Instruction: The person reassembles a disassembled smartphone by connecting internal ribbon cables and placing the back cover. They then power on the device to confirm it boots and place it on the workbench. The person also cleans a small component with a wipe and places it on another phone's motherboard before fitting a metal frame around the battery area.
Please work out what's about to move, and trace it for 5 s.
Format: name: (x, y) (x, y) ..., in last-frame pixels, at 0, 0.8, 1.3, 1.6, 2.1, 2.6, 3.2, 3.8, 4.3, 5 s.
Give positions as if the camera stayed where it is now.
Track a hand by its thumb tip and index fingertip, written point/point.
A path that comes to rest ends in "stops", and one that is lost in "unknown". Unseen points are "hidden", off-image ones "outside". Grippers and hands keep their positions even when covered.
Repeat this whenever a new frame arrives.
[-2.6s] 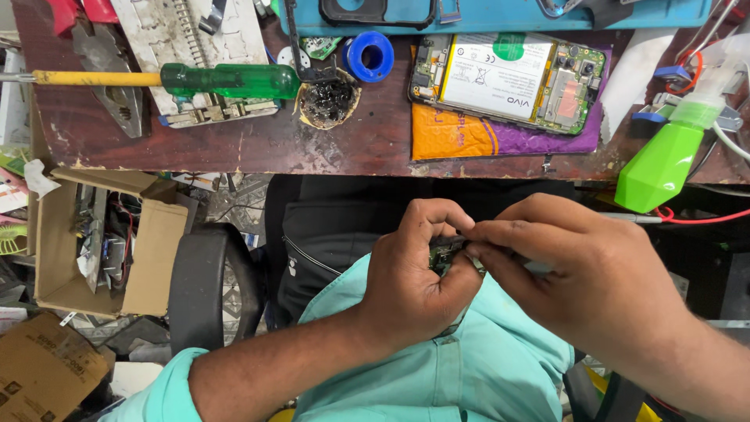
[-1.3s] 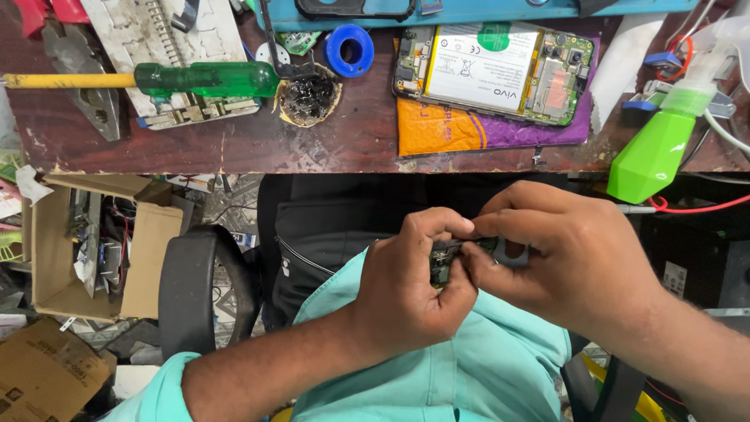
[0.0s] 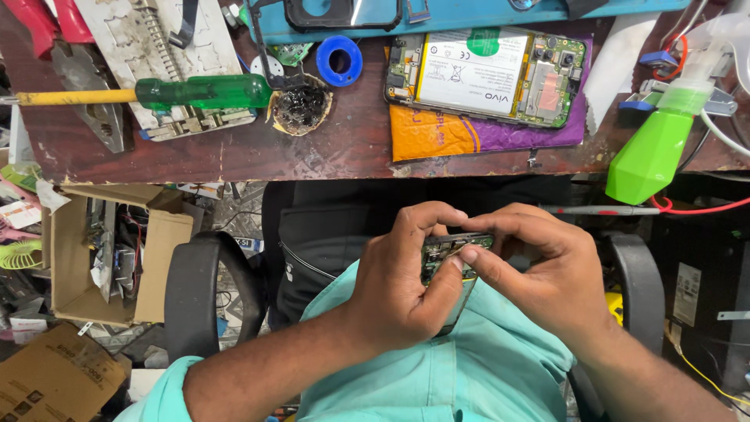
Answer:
iQOO smartphone with back cover removed: (452, 279) (456, 283) (456, 287) (453, 286) (448, 284) (444, 283) (444, 280) (424, 264) (425, 256) (440, 251)
left hand: (451, 258)/(450, 213) (456, 267)/(456, 220) (457, 270)/(458, 227) (459, 267)/(458, 223) (447, 249)/(443, 219) (445, 248)/(435, 220) (432, 266)/(436, 209) (399, 231)/(393, 186) (409, 235)/(397, 181) (430, 260)/(434, 210)
right hand: (467, 258)/(468, 228) (471, 254)/(466, 243) (484, 254)/(479, 245) (485, 256)/(469, 238) (480, 259)/(463, 225) (472, 261)/(461, 214) (448, 255)/(443, 233) (447, 259)/(436, 223) (457, 247)/(436, 241) (458, 251)/(437, 243)

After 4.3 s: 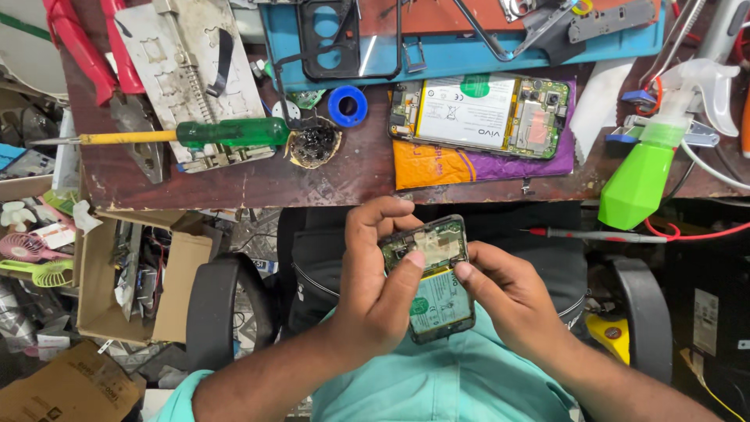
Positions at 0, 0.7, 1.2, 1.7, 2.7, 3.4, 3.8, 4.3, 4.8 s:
iQOO smartphone with back cover removed: (430, 279) (444, 274) (441, 272) (447, 280) (475, 281) (480, 246) (493, 252) (480, 249) (487, 256)
left hand: (414, 259)/(402, 208) (433, 282)/(435, 235) (443, 277)/(425, 222) (445, 283)/(429, 234) (441, 282)/(441, 194) (444, 278)/(450, 227) (442, 292)/(469, 258) (434, 276)/(444, 233) (438, 282)/(457, 241)
right hand: (462, 271)/(442, 264) (463, 274)/(443, 266) (468, 283)/(450, 270) (466, 290)/(453, 282) (513, 263)/(491, 249) (500, 263)/(564, 219) (495, 266)/(559, 232) (502, 265)/(561, 205) (503, 269)/(504, 242)

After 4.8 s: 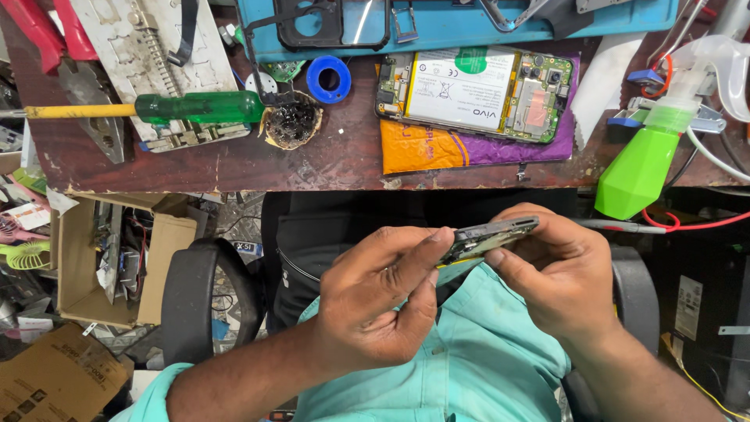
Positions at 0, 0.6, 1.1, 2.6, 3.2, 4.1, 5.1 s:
iQOO smartphone with back cover removed: (478, 245) (477, 258) (480, 269) (488, 255) (489, 254) (486, 254) (483, 252)
left hand: (426, 272)/(447, 231) (448, 277)/(446, 206) (441, 297)/(465, 222) (442, 297)/(464, 225) (445, 296)/(464, 225) (443, 291)/(462, 222) (441, 286)/(460, 217)
right hand: (494, 258)/(496, 230) (488, 247)/(477, 212) (492, 243)/(469, 222) (494, 246)/(491, 221) (494, 246)/(491, 221) (492, 243)/(489, 219) (489, 241)/(484, 218)

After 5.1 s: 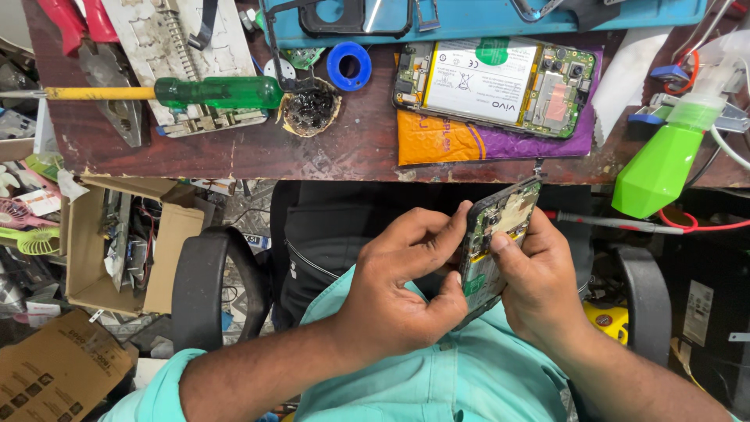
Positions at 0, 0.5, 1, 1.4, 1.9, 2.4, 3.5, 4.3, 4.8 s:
iQOO smartphone with back cover removed: (493, 249) (494, 248) (494, 248) (495, 249) (496, 250) (518, 262) (662, 215) (605, 196) (605, 196)
left hand: (451, 282)/(473, 212) (452, 281)/(475, 211) (452, 281)/(472, 213) (453, 282)/(474, 213) (452, 281)/(475, 211) (436, 264)/(467, 193) (434, 242)/(467, 214) (517, 311)/(517, 298) outside/(465, 413)
right hand: (499, 239)/(495, 215) (498, 237)/(493, 215) (498, 238)/(494, 216) (498, 237)/(493, 215) (500, 237)/(493, 212) (538, 226)/(514, 230) (726, 197)/(663, 214) (641, 178)/(626, 136) (642, 178)/(627, 145)

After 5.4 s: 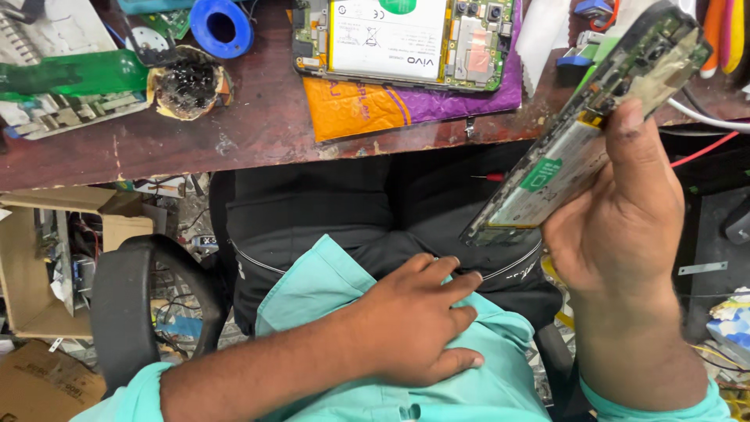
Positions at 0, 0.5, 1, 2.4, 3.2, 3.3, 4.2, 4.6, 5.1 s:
iQOO smartphone with back cover removed: (586, 131) (495, 183) (455, 238) (477, 304) (418, 305) (420, 304) (427, 303) stops
left hand: (475, 358)/(465, 313) (410, 202)/(404, 162) (397, 232)/(405, 234) (439, 326)/(437, 311) (395, 302)/(397, 276) (397, 299)/(400, 274) (403, 291)/(404, 272) (407, 295)/(407, 271) (409, 296)/(408, 270)
right hand: (636, 112)/(596, 89) (528, 180)/(497, 143) (487, 217)/(453, 178) (455, 248)/(431, 262) (446, 311)/(435, 306) (443, 310)/(434, 304) (454, 307)/(449, 297) stops

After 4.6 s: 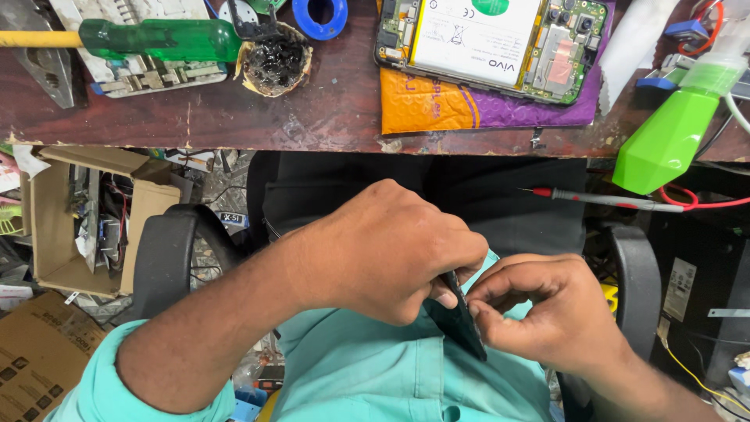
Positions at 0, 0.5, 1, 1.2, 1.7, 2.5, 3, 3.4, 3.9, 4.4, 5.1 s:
iQOO smartphone with back cover removed: (457, 307) (457, 306) (454, 306) (453, 305) (456, 303) (452, 298) (448, 269) (468, 149) (458, 81) (441, 108) (119, 121)
left hand: (441, 299)/(446, 275) (442, 300)/(446, 274) (441, 299)/(450, 273) (441, 296)/(453, 271) (443, 297)/(449, 269) (441, 291)/(444, 265) (440, 259)/(432, 235) (440, 120)/(423, 87) (373, 44)/outside (387, 66)/(413, 32) (27, 18)/outside
right hand: (483, 315)/(477, 306) (484, 315)/(477, 305) (477, 312)/(474, 304) (477, 312)/(475, 305) (479, 307)/(478, 303) (475, 300)/(473, 296) (484, 270)/(468, 248) (496, 182)/(503, 140) (501, 126)/(488, 84) (468, 149)/(449, 123) (439, 192)/(417, 166)

